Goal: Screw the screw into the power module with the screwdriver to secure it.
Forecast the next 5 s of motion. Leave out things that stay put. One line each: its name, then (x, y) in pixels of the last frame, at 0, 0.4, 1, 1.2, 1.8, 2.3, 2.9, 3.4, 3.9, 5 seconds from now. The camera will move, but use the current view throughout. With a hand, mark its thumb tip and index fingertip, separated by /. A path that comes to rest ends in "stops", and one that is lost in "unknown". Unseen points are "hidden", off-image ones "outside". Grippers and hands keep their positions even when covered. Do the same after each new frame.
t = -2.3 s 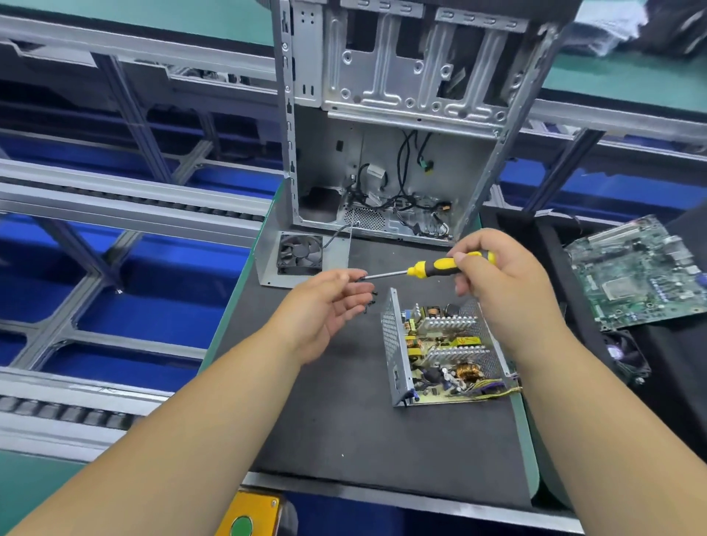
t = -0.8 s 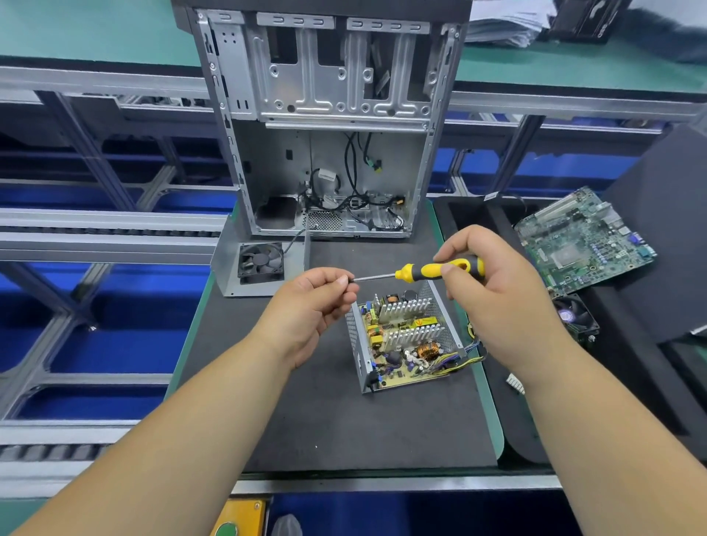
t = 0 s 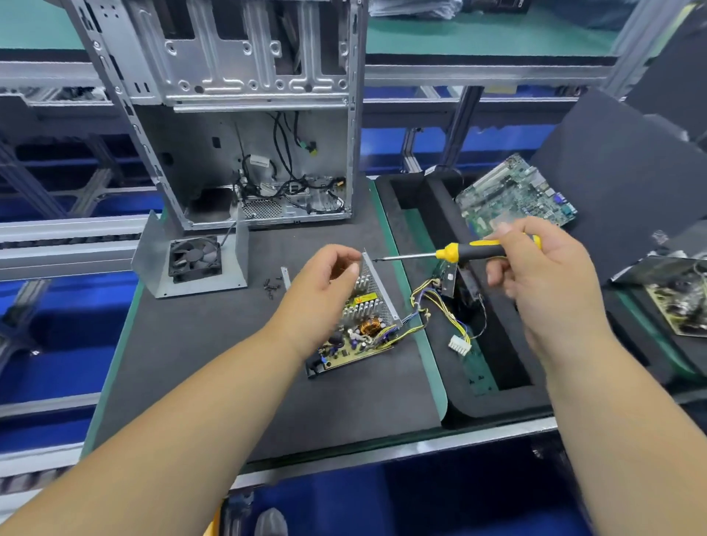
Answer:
yellow and black screwdriver: (455, 253) (519, 258) (521, 273) (513, 286) (470, 318) (411, 341) (403, 339) (399, 338) (399, 333) (400, 331)
open power supply module with wires: (353, 320) (353, 320) (340, 306) (350, 326) (346, 330) stops
small black screw: (377, 260) (435, 258) (445, 278) (444, 294) (414, 338) hidden hidden hidden hidden hidden
left hand: (355, 266)/(365, 257) (411, 356)/(411, 294) (396, 333)/(406, 322) (391, 338)/(407, 321) (378, 332)/(406, 314) (372, 316)/(397, 309) (375, 312)/(397, 306) (374, 302)/(396, 303) stops
right hand: (503, 223)/(489, 242) (573, 235)/(558, 248) (570, 250)/(561, 268) (565, 265)/(550, 282) (506, 295)/(503, 306) (411, 326)/(421, 321) (406, 328)/(414, 321) (407, 331)/(403, 319) (395, 317)/(407, 308) (411, 321)/(412, 310)

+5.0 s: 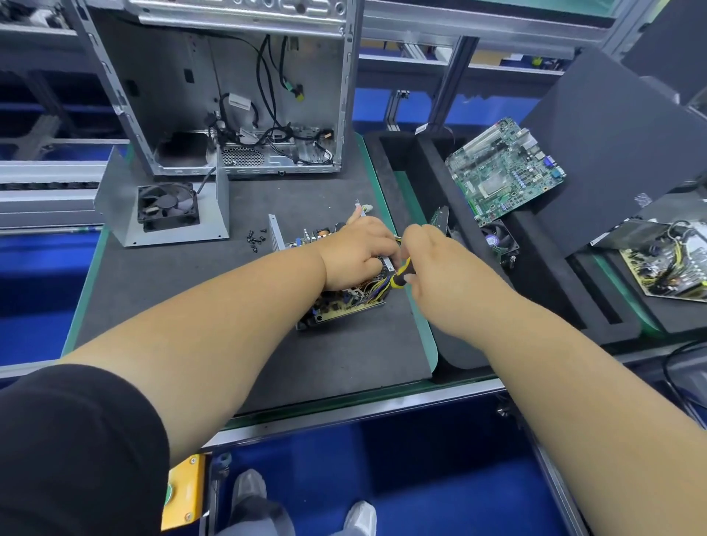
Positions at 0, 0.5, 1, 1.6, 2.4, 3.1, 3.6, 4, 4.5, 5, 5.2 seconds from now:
yellow and black screwdriver: (398, 280) (398, 281) (400, 280) (397, 283) (397, 282) (394, 285) (397, 279) (396, 279) (395, 281) (455, 222) (427, 197)
left hand: (368, 252)/(393, 259) (366, 253)/(393, 260) (369, 254)/(390, 261) (369, 252)/(384, 256) (371, 253)/(392, 258) (380, 255)/(392, 262) (369, 254)/(393, 259) (369, 254)/(393, 259) (366, 259)/(393, 262) (282, 221)/(314, 203) (247, 235)/(278, 201)
right hand: (410, 269)/(412, 257) (394, 262)/(404, 257) (402, 267)/(419, 258) (394, 246)/(420, 258) (397, 251)/(418, 249) (390, 260)/(418, 262) (403, 260)/(412, 252) (404, 254)/(417, 254) (397, 257)/(415, 256) (473, 180)/(471, 182) (408, 208)/(412, 198)

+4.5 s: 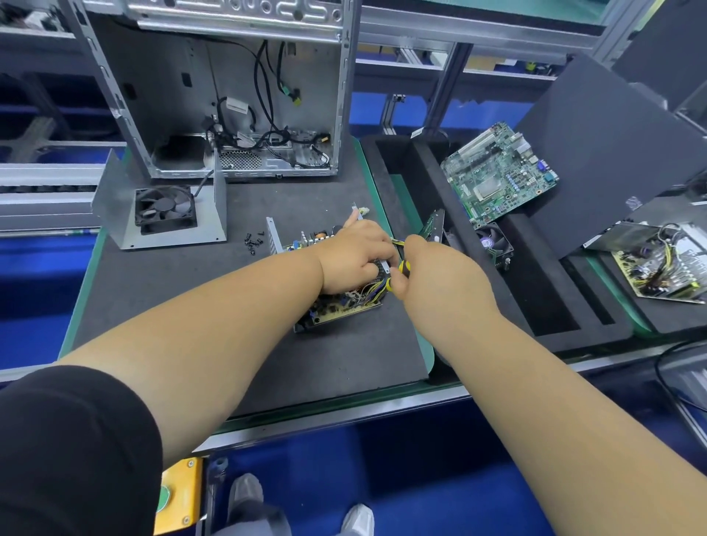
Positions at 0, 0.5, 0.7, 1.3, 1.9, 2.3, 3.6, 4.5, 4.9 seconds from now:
yellow and black screwdriver: (392, 283) (451, 225) (423, 201) (370, 221) (392, 216) (353, 243) (351, 218) (369, 213) (312, 123)
open power supply module with wires: (333, 283) (338, 270) (338, 270) (333, 262) (329, 259) (327, 270) (301, 265) (330, 265) (332, 269)
left hand: (363, 262)/(390, 265) (279, 224)/(311, 206) (245, 238)/(276, 205) (237, 262)/(265, 252) (317, 192)/(330, 184) (371, 226)/(394, 225) (258, 256)/(234, 234) (292, 251)/(259, 232) (250, 249)/(246, 253)
right hand: (394, 260)/(411, 258) (468, 184)/(465, 186) (404, 211)/(408, 202) (372, 224)/(373, 226) (363, 224)/(381, 227) (331, 255)/(348, 244) (372, 208)/(348, 218) (388, 204)/(362, 218) (301, 120)/(302, 111)

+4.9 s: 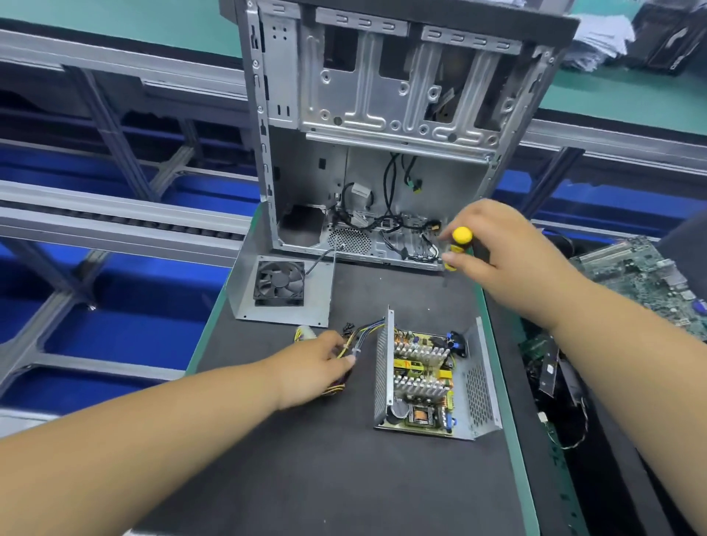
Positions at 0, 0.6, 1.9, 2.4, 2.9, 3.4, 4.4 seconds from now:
yellow and black screwdriver: (454, 256) (361, 291) (470, 278) (656, 331) outside (621, 296) (564, 279)
small black screw: hidden hidden (405, 303) (560, 348) (639, 388) (526, 298) (481, 288)
left hand: (355, 358)/(347, 354) (315, 353)/(324, 350) (385, 302)/(385, 302) (510, 332)/(523, 339) (595, 365)/(601, 369) (509, 299)/(510, 296) (463, 292)/(476, 288)
right hand: (445, 254)/(444, 241) (363, 276)/(372, 282) (502, 258)/(501, 273) outside/(692, 320) outside (671, 286)/(662, 291) (612, 262)/(605, 268)

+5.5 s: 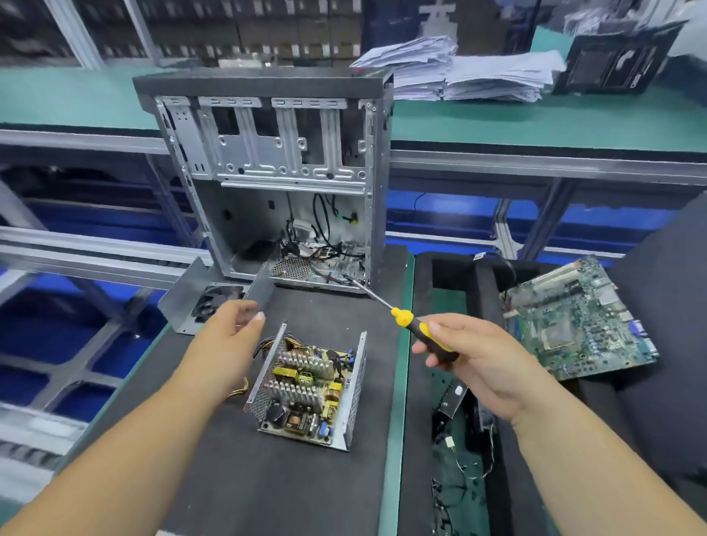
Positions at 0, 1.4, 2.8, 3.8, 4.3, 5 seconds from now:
yellow and black screwdriver: (407, 319) (413, 322) (342, 335) (342, 343) (341, 348) (341, 349)
open power supply module with wires: (308, 390) (308, 390) (320, 396) stops
small black screw: (346, 276) (367, 289) (315, 340) (318, 358) (323, 362) (323, 362)
left hand: (259, 310)/(264, 300) (356, 362)/(358, 339) (358, 367)/(358, 359) stops
right hand: (428, 327)/(411, 326) (435, 331)/(423, 328) (349, 331)/(354, 329) (342, 334)/(348, 332) (343, 340)/(349, 336) (343, 341)/(349, 337)

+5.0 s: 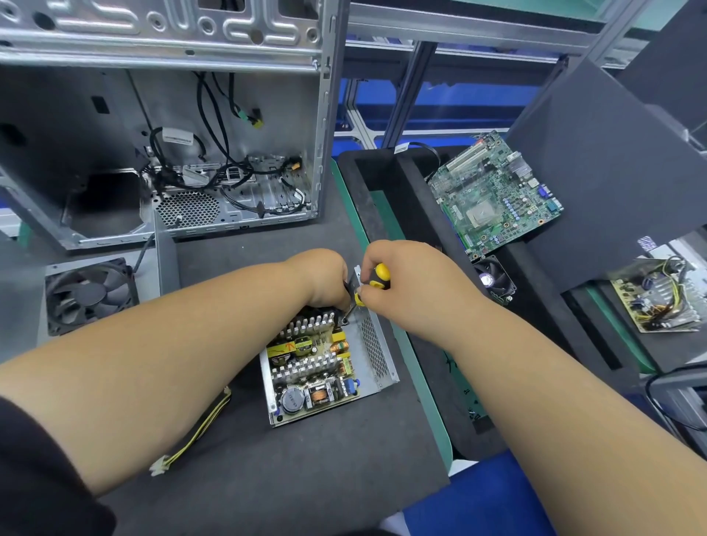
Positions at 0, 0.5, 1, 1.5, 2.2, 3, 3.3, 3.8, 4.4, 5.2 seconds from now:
yellow and black screwdriver: (361, 296) (359, 299) (357, 294) (356, 298) (353, 294) (354, 296) (346, 305) (350, 294) stops
right hand: (360, 286)/(365, 280) (358, 293)/(358, 287) (359, 277)/(360, 265) (358, 272)/(370, 267) (362, 276)/(362, 259) (354, 278)/(358, 264) (351, 269)/(362, 260) (348, 270)/(358, 256) (348, 265)/(358, 259) (370, 282)/(362, 261)

